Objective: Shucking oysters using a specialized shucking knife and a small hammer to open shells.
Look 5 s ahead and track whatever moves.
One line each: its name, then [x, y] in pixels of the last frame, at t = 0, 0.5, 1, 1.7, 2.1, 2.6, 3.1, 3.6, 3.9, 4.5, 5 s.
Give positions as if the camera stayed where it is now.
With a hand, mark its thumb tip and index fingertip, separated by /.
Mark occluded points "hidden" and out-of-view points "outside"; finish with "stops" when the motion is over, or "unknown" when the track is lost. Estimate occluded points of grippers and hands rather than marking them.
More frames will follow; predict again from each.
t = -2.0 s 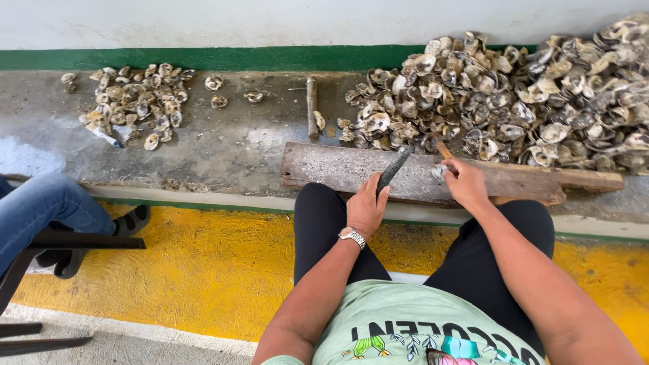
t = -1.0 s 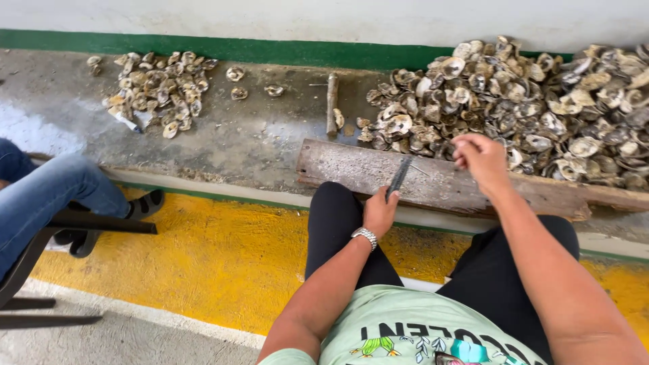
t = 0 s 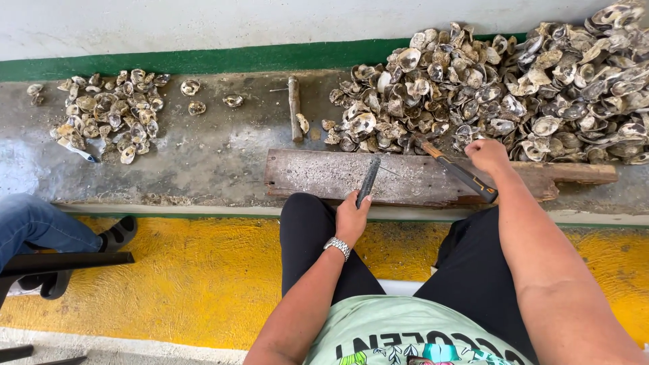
dark shucking tool with nail tip: [368, 180] [368, 180] [368, 183] [367, 182] [367, 182] [364, 182] [362, 182] [360, 181] [362, 181] [385, 188] [386, 189]
small hammer with black and orange grip: [456, 169] [456, 169] [456, 169] [456, 169] [456, 169] [456, 169] [456, 169] [460, 178] [449, 173] [454, 214] [442, 230]
dark gray oyster shell: hidden hidden hidden [458, 111] [456, 114] [456, 154] [399, 196] stops
left hand: [370, 196]/[363, 195] [369, 198]/[362, 196] [368, 199]/[362, 197] [367, 198]/[363, 197] [368, 197]/[361, 194] [366, 198]/[359, 195] [365, 197]/[357, 192] [362, 196]/[353, 189] [364, 196]/[354, 188] [380, 206]/[371, 194] [380, 207]/[372, 195]
right hand: [467, 150]/[468, 151] [469, 142]/[466, 141] [471, 127]/[475, 113] [454, 132]/[471, 120] [466, 122]/[471, 120] [453, 145]/[442, 141] [407, 181]/[399, 168] [444, 173]/[450, 157] [444, 177]/[451, 165] [449, 214]/[446, 214] [436, 229]/[434, 234]

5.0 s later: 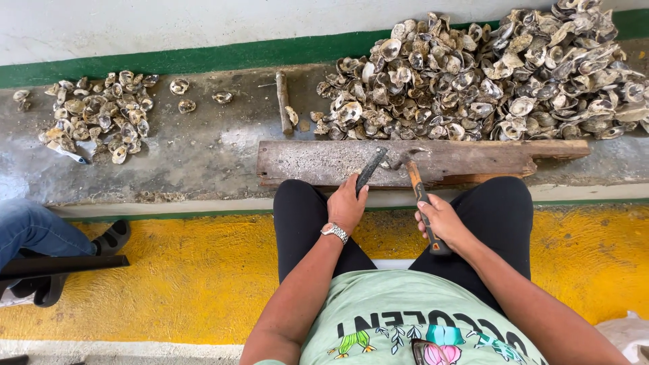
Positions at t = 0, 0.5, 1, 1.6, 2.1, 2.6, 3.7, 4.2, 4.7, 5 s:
small hammer with black and orange grip: [423, 200] [423, 197] [424, 195] [421, 197] [421, 197] [422, 198] [420, 196] [415, 199] [426, 185] [444, 154]
right hand: [420, 204]/[418, 209] [415, 201]/[415, 205] [421, 208]/[427, 189] [420, 209]/[425, 189] [417, 212]/[422, 190] [417, 213]/[422, 192] [416, 212]/[420, 192] [416, 211]/[421, 190] [420, 197]/[425, 178] [437, 159]/[442, 142]

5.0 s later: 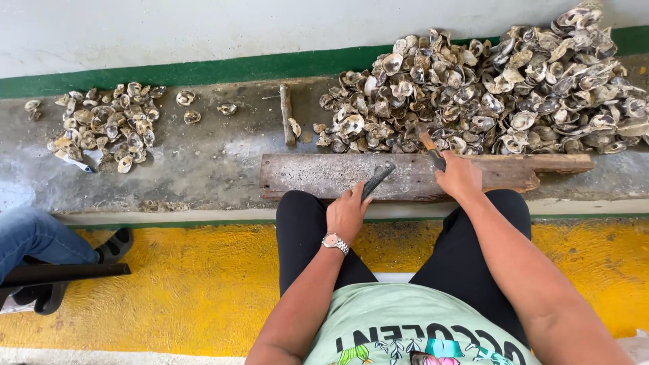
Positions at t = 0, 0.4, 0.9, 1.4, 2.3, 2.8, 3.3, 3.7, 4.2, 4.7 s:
dark shucking tool with nail tip: [376, 180] [397, 189] [394, 183] [393, 178] [355, 176] stops
dark gray oyster shell: [382, 172] [410, 178] [417, 171] [418, 170] [406, 173] [194, 88] [157, 133] stops
left hand: [370, 198]/[361, 182] [380, 204]/[380, 186] [379, 200]/[376, 181] [382, 198]/[376, 180] [357, 189]/[351, 191] [360, 192]/[354, 195] stops
right hand: [437, 170]/[443, 154] [421, 174]/[404, 162] [415, 174]/[417, 164] [416, 171]/[422, 165] [407, 170]/[406, 162] [303, 113]/[299, 102] [402, 157]/[397, 154] [458, 140]/[454, 141] [450, 130]/[449, 123] [447, 118]/[450, 118]

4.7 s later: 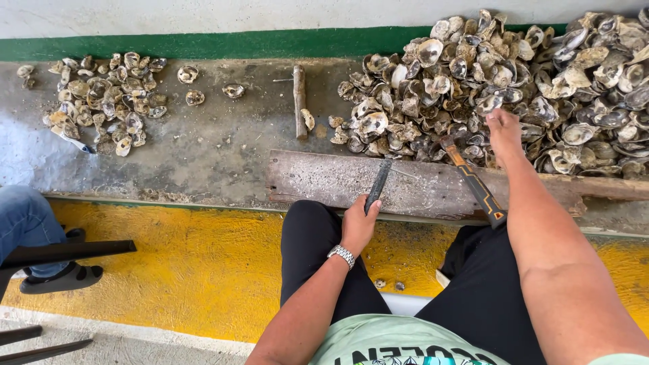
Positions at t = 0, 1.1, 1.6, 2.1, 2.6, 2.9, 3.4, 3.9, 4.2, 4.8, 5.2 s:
dark shucking tool with nail tip: [378, 185] [377, 185] [384, 188] [386, 193] [387, 192] [395, 194] stops
small hammer with black and orange grip: [474, 184] [478, 192] [469, 224] [456, 241] [458, 247] [461, 275] [446, 293] [445, 288] [443, 289] [449, 288] [448, 292]
pale oval oyster shell: [489, 104] [414, 225] stops
left hand: [380, 202]/[372, 200] [376, 206]/[365, 193] [379, 209]/[369, 195] [379, 213]/[369, 197] [380, 213]/[370, 196] [384, 215]/[376, 199] stops
right hand: [487, 115]/[490, 114] [467, 188]/[482, 174] [456, 203]/[457, 209] [445, 223]/[443, 226] [445, 221]/[444, 229] [456, 242]/[442, 236] [445, 258]/[433, 248] stops

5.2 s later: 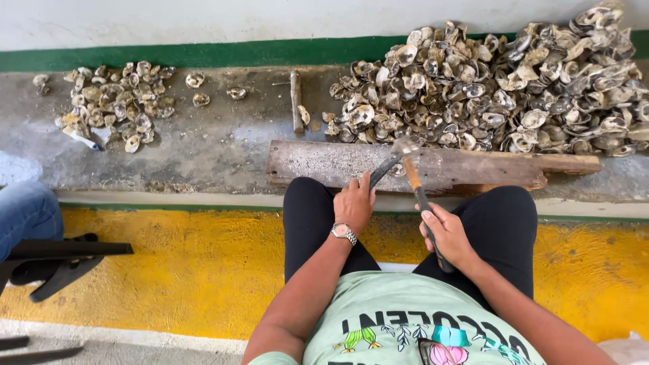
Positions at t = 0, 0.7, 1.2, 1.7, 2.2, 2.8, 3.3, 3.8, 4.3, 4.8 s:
dark shucking tool with nail tip: [382, 169] [383, 173] [380, 174] [386, 174] [382, 169] [380, 167] [371, 170] stops
small hammer with black and orange grip: [424, 206] [439, 168] [443, 164] [455, 157] stops
pale oval oyster shell: [398, 169] [398, 169] [398, 169] [405, 165] [412, 162] [408, 156] [329, 106] [166, 131] stops
left hand: [374, 189]/[367, 174] [374, 192]/[366, 180] [374, 190]/[365, 181] [379, 191]/[370, 179] [376, 186]/[367, 177] [375, 184]/[366, 175] [371, 186]/[361, 191] [372, 188]/[362, 193] [371, 187]/[359, 190] [371, 188]/[363, 188]
right hand: [426, 215]/[416, 211] [433, 176]/[441, 163] [437, 166]/[444, 162] [412, 174]/[412, 158] [421, 161]/[422, 155] [417, 156]/[417, 151] [342, 96]/[341, 92] [376, 150]/[372, 151] [410, 189]/[408, 187] [476, 137]/[471, 134]

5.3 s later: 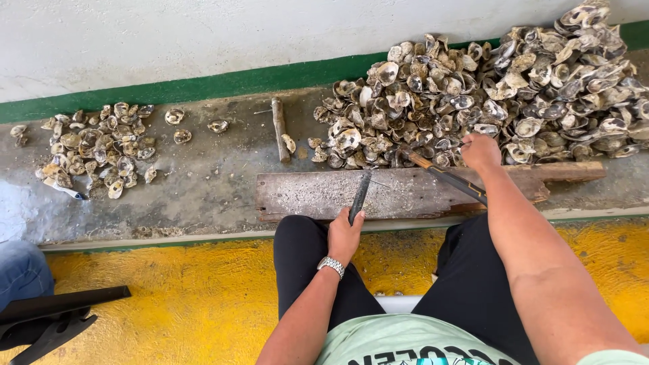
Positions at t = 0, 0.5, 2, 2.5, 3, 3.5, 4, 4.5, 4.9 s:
dark shucking tool with nail tip: [360, 196] [360, 197] [348, 187] [361, 194] [367, 195] stops
small hammer with black and orange grip: [447, 177] [447, 177] [447, 177] [445, 179] [431, 223] [416, 242] [414, 244] [419, 240] [430, 186]
left hand: [362, 211]/[355, 213] [363, 213]/[355, 213] [353, 205]/[343, 201] [360, 215]/[347, 206] [363, 215]/[352, 204] stops
right hand: [467, 145]/[465, 140] [423, 149]/[426, 140] [389, 191]/[389, 181] [442, 181]/[449, 167] [426, 222]/[430, 225] [420, 245]/[423, 222] [417, 247]/[423, 220] [421, 239]/[425, 216] [429, 191]/[433, 166]

